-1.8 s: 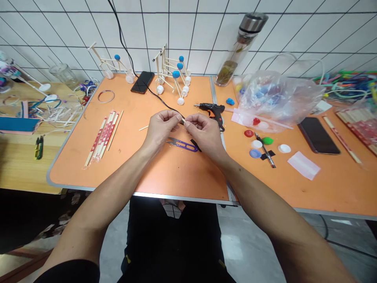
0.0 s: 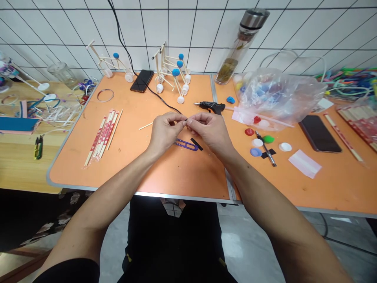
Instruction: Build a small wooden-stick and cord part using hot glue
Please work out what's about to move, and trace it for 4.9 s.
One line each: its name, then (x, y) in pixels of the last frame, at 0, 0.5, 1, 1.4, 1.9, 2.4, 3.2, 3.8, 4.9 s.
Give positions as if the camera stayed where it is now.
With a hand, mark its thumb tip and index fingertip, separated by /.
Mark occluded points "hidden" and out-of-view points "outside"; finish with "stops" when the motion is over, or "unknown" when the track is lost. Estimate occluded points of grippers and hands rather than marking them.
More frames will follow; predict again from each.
short wooden stick with black tip: (186, 122) (187, 121) (186, 121) (186, 122) (186, 123) (186, 122) (182, 120) (173, 113) (169, 111)
left hand: (185, 123)/(188, 124) (186, 124)/(187, 119) (192, 124)/(186, 124) (190, 124)/(185, 124) (187, 126)/(186, 125) (186, 126)/(186, 126) (184, 122)/(182, 123) (176, 115)/(173, 116) (173, 112)/(170, 112)
right hand: (184, 122)/(188, 124) (188, 124)/(189, 125) (187, 122)/(190, 124) (186, 124)/(188, 123) (184, 123)/(188, 124) (182, 123)/(187, 125) (198, 109)/(202, 110) (225, 110)/(223, 108) unknown

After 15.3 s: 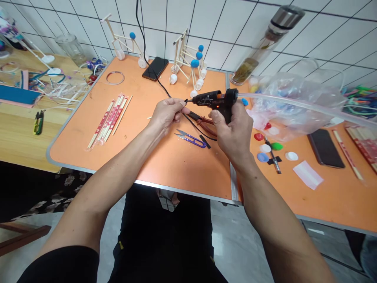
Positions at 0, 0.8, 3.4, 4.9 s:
short wooden stick with black tip: (185, 102) (185, 102) (184, 102) (198, 114)
black hot glue gun: (219, 101) (219, 101) (232, 106) (233, 108)
left hand: (184, 103)/(186, 105) (185, 103)/(185, 105) (184, 103)/(185, 104) (202, 114)/(197, 117)
right hand: (212, 109)/(215, 108) (212, 110)/(215, 108) (229, 111)/(232, 113) (199, 115)/(200, 116)

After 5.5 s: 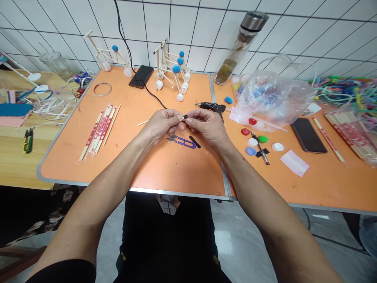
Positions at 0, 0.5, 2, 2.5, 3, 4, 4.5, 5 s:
short wooden stick with black tip: (184, 118) (184, 119) (184, 121) (185, 121) (185, 119) (177, 112) (170, 104) (168, 103)
left hand: (189, 117)/(183, 122) (187, 119)/(183, 123) (188, 120)/(182, 125) (188, 120)/(182, 124) (189, 118)/(183, 120) (181, 110)/(176, 113) (176, 101)/(167, 106) (173, 100)/(166, 106)
right hand: (183, 119)/(188, 118) (183, 121)/(188, 119) (184, 124)/(188, 120) (185, 124)/(189, 120) (185, 121)/(190, 116) (188, 118)/(193, 115) (187, 135)/(180, 133) (188, 129)/(183, 127)

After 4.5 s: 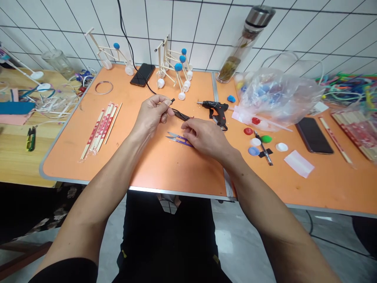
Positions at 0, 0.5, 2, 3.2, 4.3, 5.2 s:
short wooden stick with black tip: (171, 102) (169, 102) (178, 106) (181, 110) stops
purple thread snips: (181, 140) (181, 140) (201, 112) (183, 136) stops
left hand: (177, 100)/(168, 104) (175, 99)/(167, 104) (178, 105)/(179, 112) (184, 107)/(180, 112) (183, 103)/(180, 108) (184, 103)/(178, 109)
right hand: (188, 134)/(181, 132) (190, 128)/(185, 126) (195, 116)/(195, 115) (172, 120)/(184, 119) (181, 117)/(183, 119) (180, 118)/(185, 119)

